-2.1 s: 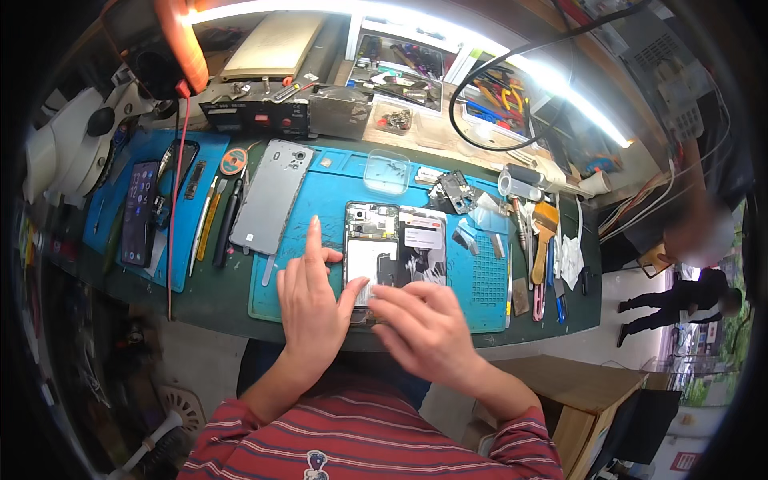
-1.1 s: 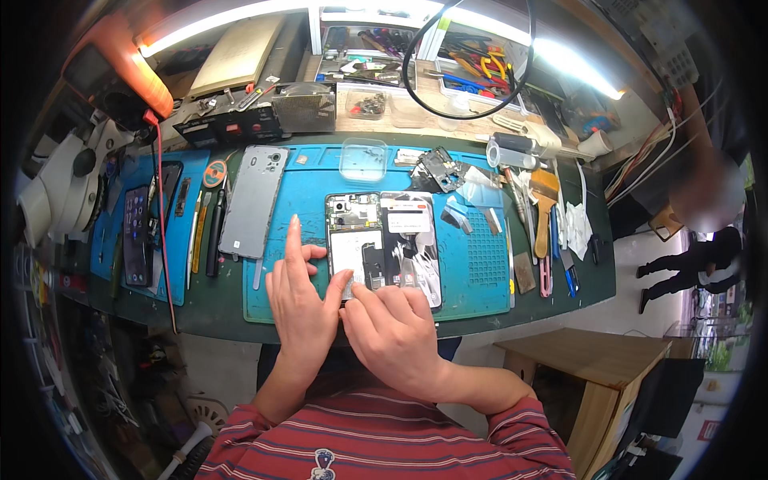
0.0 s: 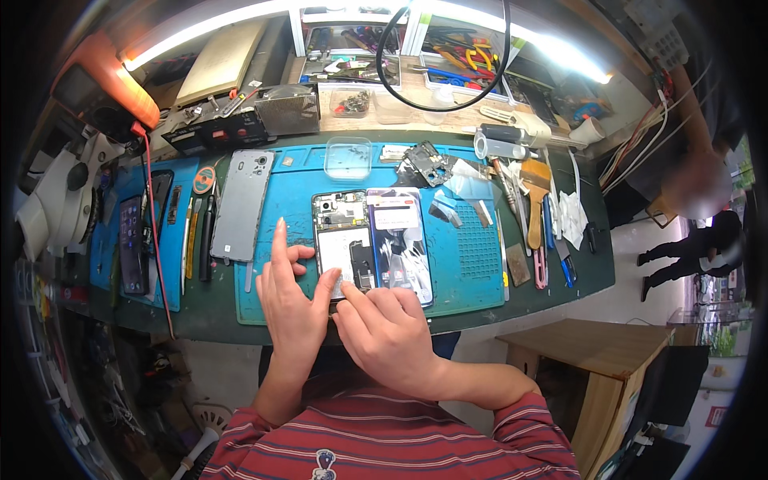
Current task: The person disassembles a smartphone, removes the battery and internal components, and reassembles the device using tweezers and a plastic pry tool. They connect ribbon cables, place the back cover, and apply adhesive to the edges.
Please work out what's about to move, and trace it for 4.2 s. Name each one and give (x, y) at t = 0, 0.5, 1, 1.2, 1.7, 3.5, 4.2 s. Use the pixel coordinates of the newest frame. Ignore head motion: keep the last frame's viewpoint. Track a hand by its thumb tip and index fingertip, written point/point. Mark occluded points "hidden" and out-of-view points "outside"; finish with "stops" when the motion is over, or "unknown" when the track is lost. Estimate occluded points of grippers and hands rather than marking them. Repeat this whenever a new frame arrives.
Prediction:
left hand: (335, 274)/(281, 222) (336, 273)/(284, 222) (334, 274)/(284, 223) (332, 273)/(282, 221) (330, 273)/(281, 223) (331, 273)/(279, 228) (318, 274)/(275, 232)
right hand: (343, 316)/(348, 307) (341, 318)/(348, 309) (342, 317)/(349, 314) (343, 319)/(349, 317) (342, 323)/(348, 317) (432, 287)/(436, 268) (381, 293)/(393, 235)

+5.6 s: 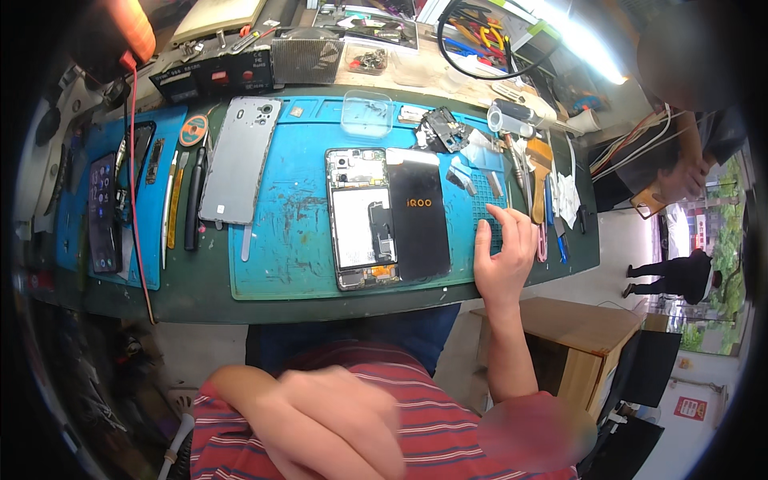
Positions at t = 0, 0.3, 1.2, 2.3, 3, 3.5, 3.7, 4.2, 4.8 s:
left hand: outside/(386, 479) (333, 216)/(332, 209) (353, 181)/(361, 176) (352, 178)/(358, 172) (354, 179)/(356, 175) (354, 179)/(355, 175) (356, 176)/(357, 172) (330, 267)/(342, 262) (350, 275)/(373, 256)
right hand: (483, 225)/(490, 209) (480, 226)/(487, 209) (473, 229)/(480, 218) (471, 228)/(478, 219) (475, 228)/(482, 216) (315, 376)/(325, 360) (333, 363)/(339, 355) (398, 336)/(398, 329) (394, 306)/(394, 295)

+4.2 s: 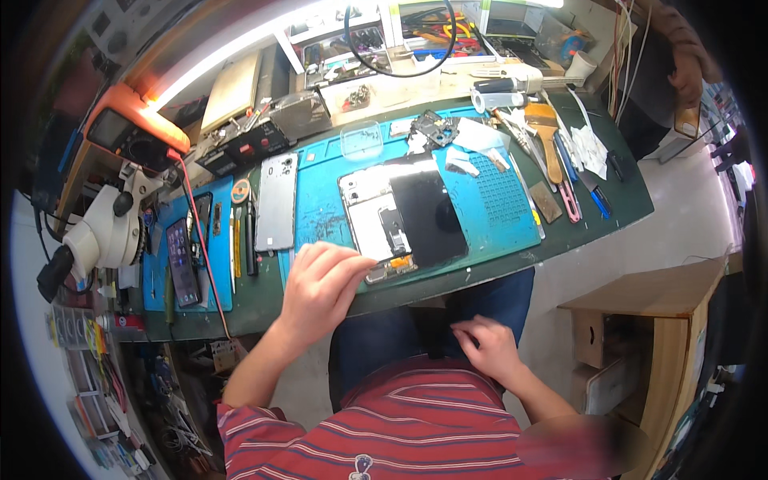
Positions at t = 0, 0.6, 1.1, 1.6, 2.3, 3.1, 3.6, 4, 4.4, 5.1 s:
left hand: (361, 269)/(368, 262) (382, 274)/(389, 251) (359, 269)/(362, 244) (349, 268)/(355, 252) (399, 268)/(418, 237) (398, 269)/(424, 243) (385, 268)/(397, 258) (383, 268)/(381, 268) stops
right hand: (457, 333)/(456, 326) (433, 298)/(428, 286) stops

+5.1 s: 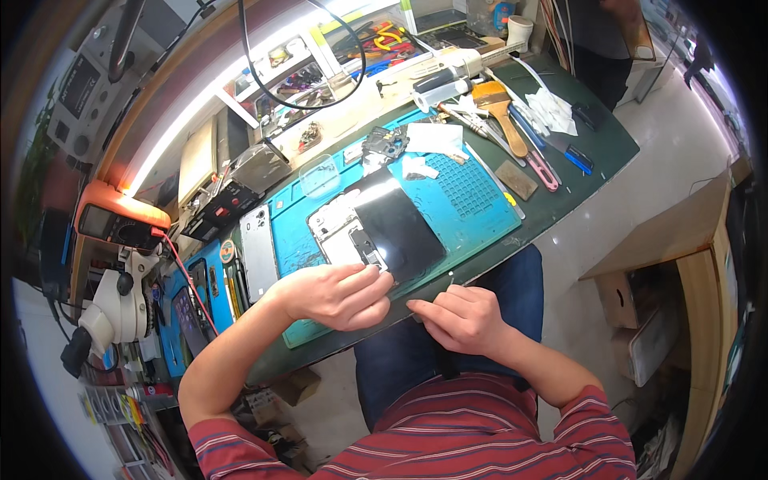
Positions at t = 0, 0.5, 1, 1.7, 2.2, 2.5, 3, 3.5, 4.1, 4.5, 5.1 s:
phone display panel with copper back: (396, 226) (396, 226) (396, 226) (396, 226) (392, 213) (390, 213) (407, 203) (413, 194) (458, 115) (407, 154) (390, 167)
left hand: (371, 297)/(371, 295) (373, 295)/(373, 293) (367, 296)/(365, 294) (366, 292)/(364, 288) (327, 281)/(320, 279) (326, 283)/(316, 270) (326, 279)/(315, 265) (320, 283)/(308, 270) (324, 290)/(313, 271) (369, 313)/(349, 285) (357, 308)/(342, 286)
right hand: (427, 311)/(414, 302) (429, 312)/(415, 299) (428, 313)/(415, 300) (430, 309)/(420, 294) (431, 259)/(410, 230) (431, 256)/(406, 222) (425, 209)/(449, 180) (423, 204)/(459, 186) (506, 124)/(489, 108) (443, 172)/(431, 154) (383, 249)/(382, 223)

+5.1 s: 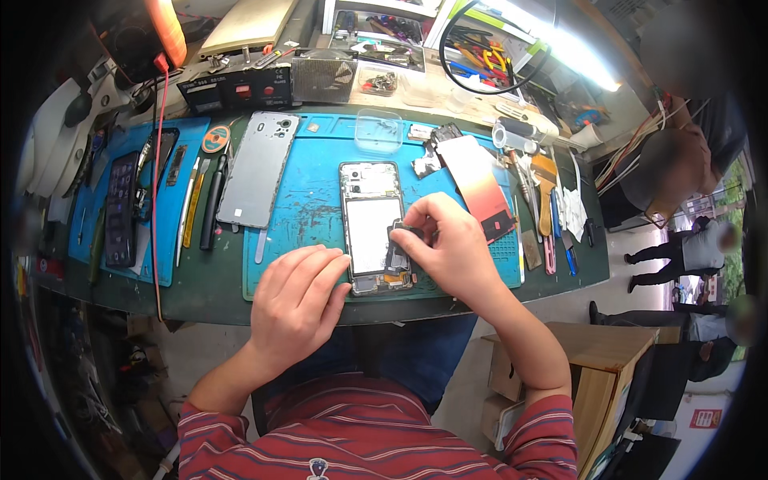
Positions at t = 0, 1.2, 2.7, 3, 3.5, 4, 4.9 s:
black speaker module: (397, 244) (432, 253) (446, 264) (435, 259) (438, 246) stops
left hand: (340, 286)/(344, 259) (407, 268)/(412, 233) (369, 267)/(378, 246) (368, 267)/(379, 246) (370, 267)/(379, 246) (366, 272)/(377, 251) (340, 293)/(374, 251)
right hand: (394, 240)/(406, 215) (447, 247)/(439, 228) (427, 266)/(429, 243) (447, 248)/(453, 231) (434, 227)/(438, 225) (485, 300)/(481, 290) (483, 300)/(494, 279)

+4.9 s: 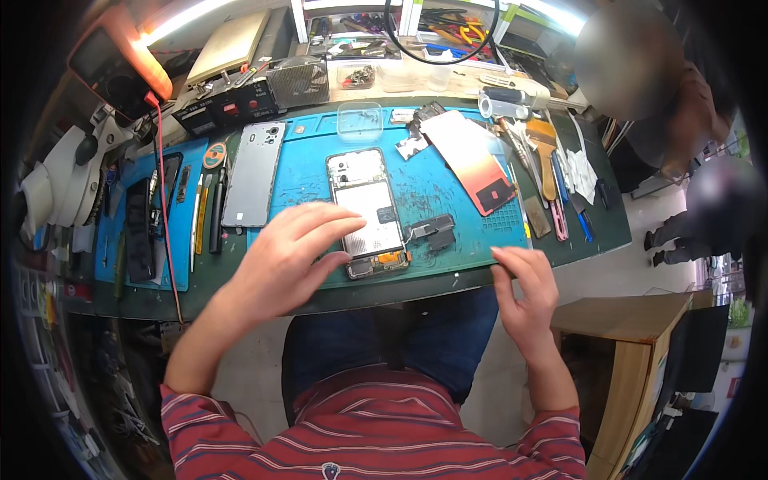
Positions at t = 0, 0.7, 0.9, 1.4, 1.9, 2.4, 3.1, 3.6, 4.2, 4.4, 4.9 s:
opened smartphone body: (366, 210) (365, 229) (358, 235) (356, 233) (357, 231) (357, 231) (350, 226) stops
phone display panel with copper back: (469, 161) (469, 161) (469, 161) (469, 161) (461, 150) (446, 127) stops
metal tweezers: hidden hidden hidden (519, 161) hidden hidden (433, 250) (430, 252) (432, 250) (427, 251) (408, 239)
left hand: (340, 281)/(365, 235) (356, 300)/(400, 217) (370, 307)/(389, 220) (366, 308)/(362, 220) (360, 295)/(335, 212) (363, 288)/(347, 213) (389, 322)/(403, 261) (388, 321)/(404, 260) (389, 320)/(405, 259) (389, 320)/(405, 259) (390, 312)/(396, 246)
right hand: (491, 275)/(497, 250) (492, 229)/(490, 206) (565, 211)/(567, 205) (515, 198)/(518, 178) (460, 179)/(490, 157) (445, 149)/(474, 119) (457, 251)/(452, 243) (449, 257)/(449, 249) (446, 259)/(443, 245) (447, 262)/(440, 242) (435, 258)/(418, 232)

